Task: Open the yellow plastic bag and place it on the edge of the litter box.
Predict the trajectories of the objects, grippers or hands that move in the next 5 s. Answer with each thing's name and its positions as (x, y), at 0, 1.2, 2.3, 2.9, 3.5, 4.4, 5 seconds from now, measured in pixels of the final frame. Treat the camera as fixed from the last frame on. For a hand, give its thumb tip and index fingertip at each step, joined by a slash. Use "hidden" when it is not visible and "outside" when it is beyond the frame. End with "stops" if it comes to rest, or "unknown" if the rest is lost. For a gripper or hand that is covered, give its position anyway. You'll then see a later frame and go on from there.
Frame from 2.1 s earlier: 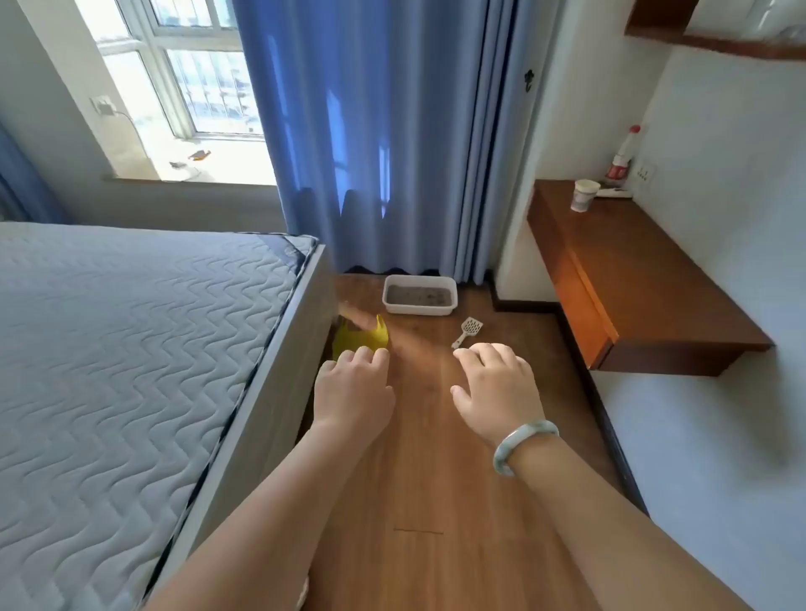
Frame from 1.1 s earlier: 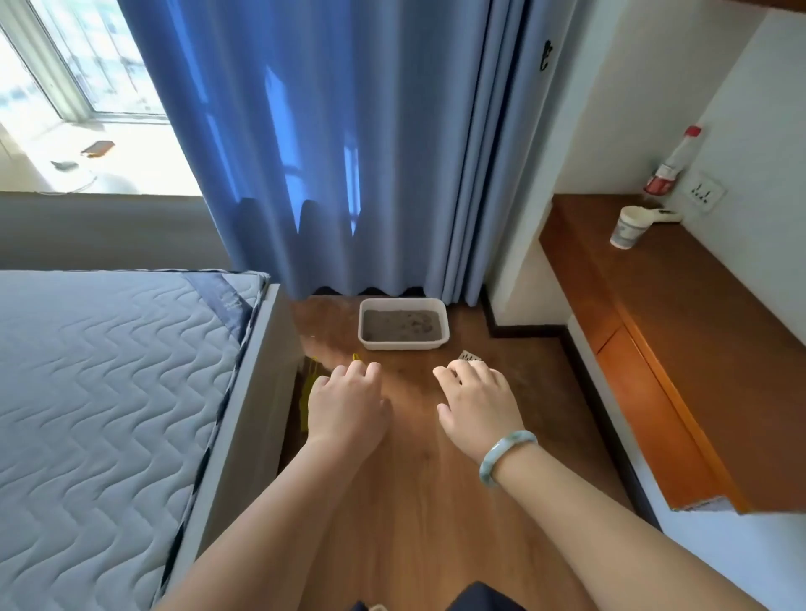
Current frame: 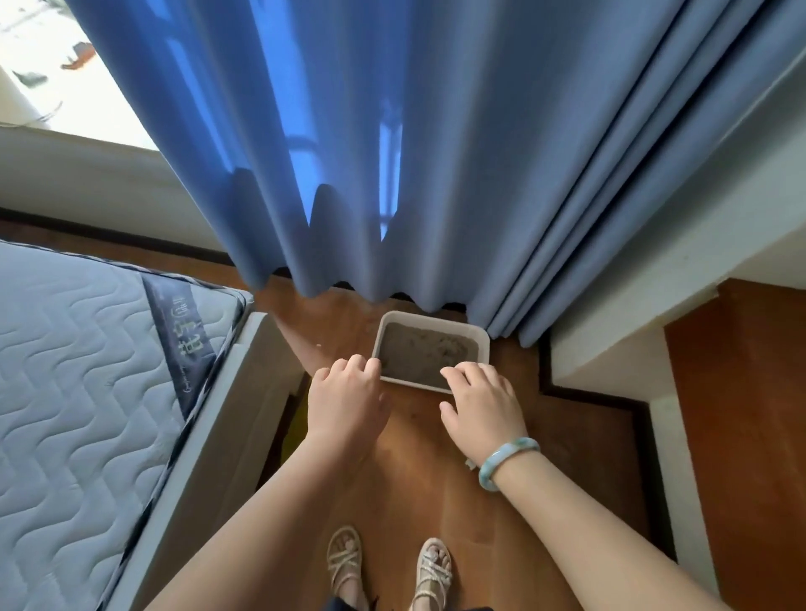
yellow plastic bag: (296, 431) (296, 431) (332, 448) (357, 442) (396, 438) (427, 432) (429, 424)
left hand: (387, 377)/(375, 363) (355, 412)/(348, 404) (345, 423)/(343, 419) (367, 419)/(365, 413) (401, 424)/(400, 420) (409, 419)/(416, 390) (425, 418)/(427, 395)
right hand: (445, 413)/(447, 381) (370, 406)/(369, 393) (353, 421)/(348, 407) (377, 421)/(380, 415) (410, 410)/(408, 409) (444, 407)/(438, 408) (436, 405)/(430, 396)

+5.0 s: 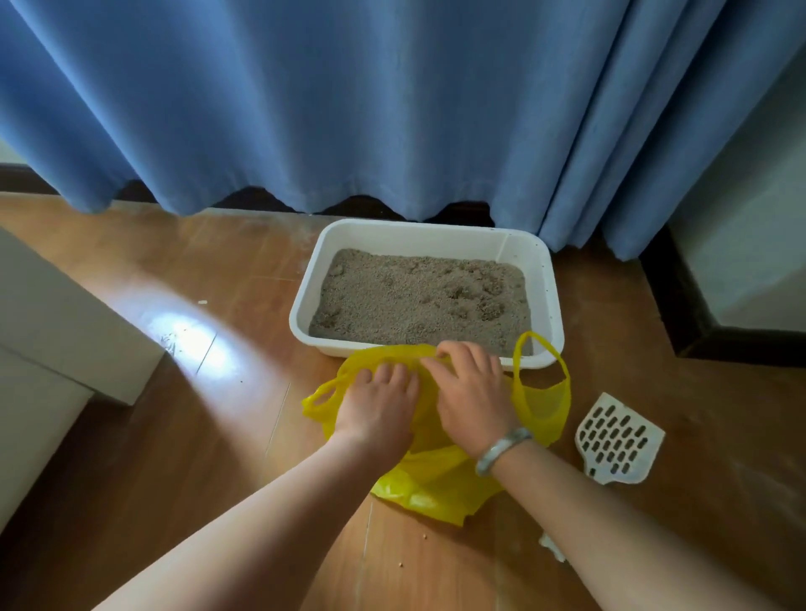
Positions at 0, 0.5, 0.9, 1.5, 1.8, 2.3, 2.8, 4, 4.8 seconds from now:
yellow plastic bag: (431, 441) (433, 451) (424, 444) (433, 446) (439, 443) (444, 460) (441, 448) (449, 470) (431, 447)
left hand: (421, 426)/(421, 364) (414, 468)/(433, 381) (375, 468)/(383, 405) (388, 442)/(374, 440) (373, 450)/(361, 447) (400, 456)/(406, 438) (387, 483)/(401, 405) (413, 484)/(440, 417) (390, 479)/(378, 402)
right hand: (445, 388)/(428, 366) (440, 465)/(438, 377) (459, 473)/(450, 383) (480, 449)/(471, 385) (508, 433)/(483, 399) (452, 478)/(457, 398) (474, 460)/(464, 385) (468, 490)/(467, 396) (463, 471)/(471, 392)

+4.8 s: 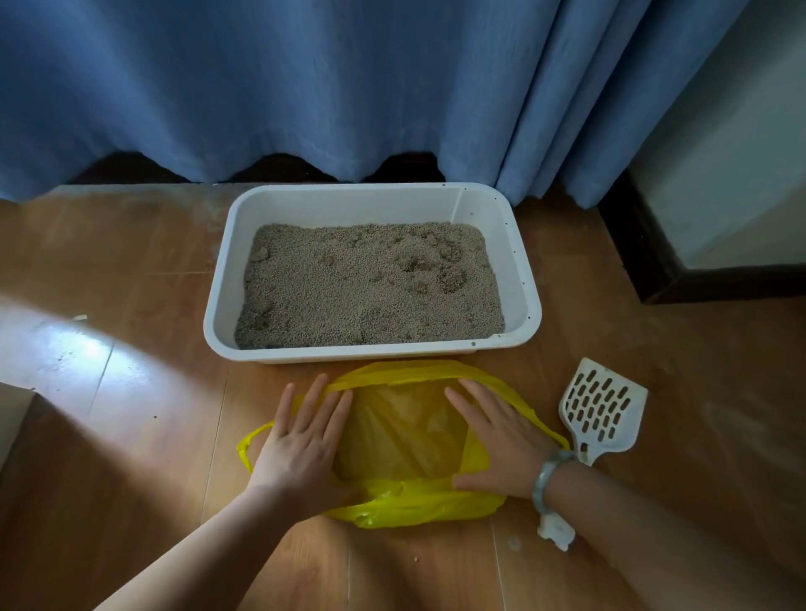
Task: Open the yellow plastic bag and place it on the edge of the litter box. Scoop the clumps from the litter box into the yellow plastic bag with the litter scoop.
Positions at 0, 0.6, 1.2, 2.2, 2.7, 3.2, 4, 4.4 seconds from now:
yellow plastic bag: (405, 443) (401, 432) (371, 429) (406, 434) stops
white slotted litter scoop: (593, 433) (593, 433) (593, 433) (472, 251) (422, 269) (372, 268) (327, 250) (305, 259)
left hand: (366, 502)/(337, 409) (461, 429)/(457, 398) (532, 439)/(527, 415) (402, 352)/(381, 321) (328, 304)/(288, 230) (281, 312)/(217, 251) (275, 298)/(213, 244) (273, 300)/(214, 245)
right hand: (449, 476)/(446, 383) (513, 403)/(516, 369) (571, 450)/(618, 435) (484, 290)/(489, 272) (435, 298)/(441, 283) (397, 271)/(393, 260) (346, 238)/(342, 243) (331, 260)/(321, 246)

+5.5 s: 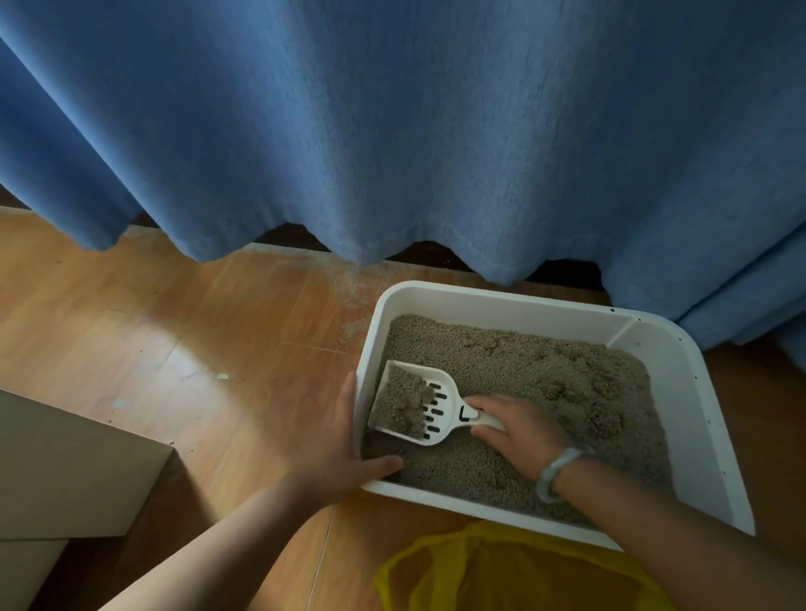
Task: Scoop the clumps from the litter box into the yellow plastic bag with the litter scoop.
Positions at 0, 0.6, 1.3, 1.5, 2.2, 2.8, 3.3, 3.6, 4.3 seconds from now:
white slotted litter scoop: (438, 408) (482, 420) (552, 542) (573, 607) outside (528, 430) (570, 447) (583, 459) (479, 448)
left hand: (405, 457)/(354, 364) (415, 493)/(348, 380) (417, 483)/(357, 385) (422, 480)/(362, 383) (426, 500)/(367, 387) (424, 483)/(365, 379) (399, 421)/(356, 372) (397, 429)/(357, 372) (352, 411)/(358, 376)
right hand: (470, 419)/(458, 389) (513, 441)/(504, 414) (602, 605)/(588, 566) outside outside (559, 472)/(554, 428) (608, 463)/(585, 435) (619, 466)/(596, 441) (498, 445)/(500, 439)

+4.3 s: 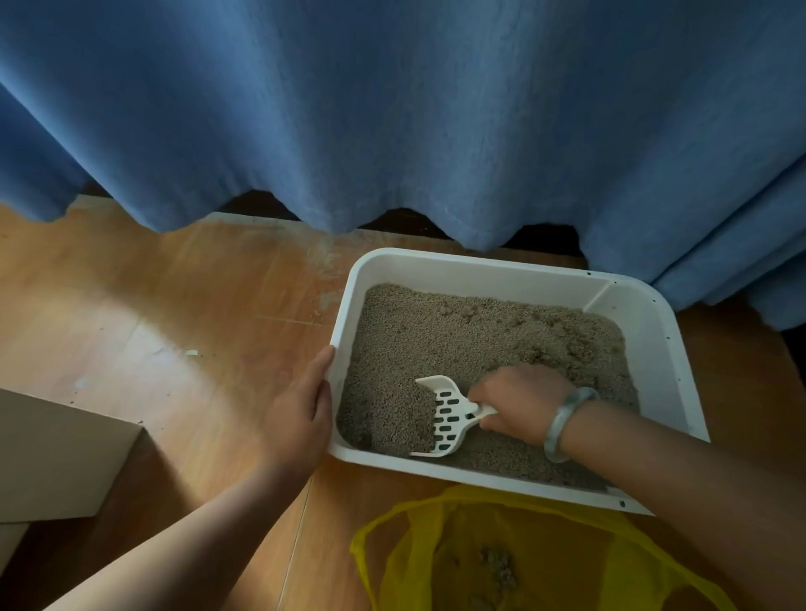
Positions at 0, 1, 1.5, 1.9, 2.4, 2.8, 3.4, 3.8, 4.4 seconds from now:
white slotted litter scoop: (456, 415) (417, 406) (441, 376) (465, 380) (491, 407) (506, 418) (554, 519) (547, 562) (511, 433)
left hand: (325, 382)/(331, 347) (320, 380)/(331, 345) (322, 382)/(331, 345) (387, 424)/(330, 349) (387, 445)/(324, 359) (388, 442)/(323, 365) (392, 439)/(331, 362) (391, 440)/(330, 367) (365, 425)/(323, 364)
right hand: (474, 410)/(476, 404) (443, 415)/(430, 389) (476, 398)/(465, 370) (495, 403)/(484, 384) (521, 428)/(514, 396) (533, 446)/(526, 415) (600, 568)/(587, 523) outside/(607, 595) (546, 477)/(535, 429)

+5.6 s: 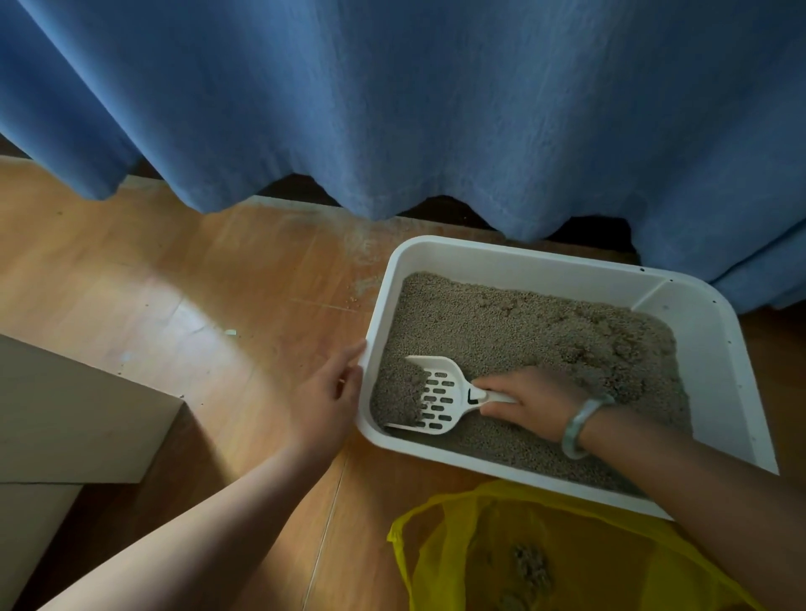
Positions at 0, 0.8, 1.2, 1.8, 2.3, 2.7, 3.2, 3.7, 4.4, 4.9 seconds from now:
white slotted litter scoop: (448, 396) (527, 404) (573, 444) (600, 565) (639, 467) (698, 462) (642, 386) (607, 347) (588, 371) (585, 413)
left hand: (355, 366)/(367, 339) (435, 433)/(363, 349) (432, 426)/(370, 351) (467, 462)/(453, 445) (474, 466)/(456, 444) (490, 438)/(473, 427) (453, 410)/(430, 370) (409, 388)/(367, 332) (428, 412)/(367, 335) (434, 434)/(367, 344)
right hand: (476, 402)/(461, 385) (561, 416)/(544, 376) (620, 480)/(598, 437) outside/(681, 610) (665, 529)/(683, 494) (719, 473)/(748, 496) (661, 398)/(686, 421) (610, 366)/(615, 379) (619, 415)/(613, 386) (614, 461)/(610, 430)

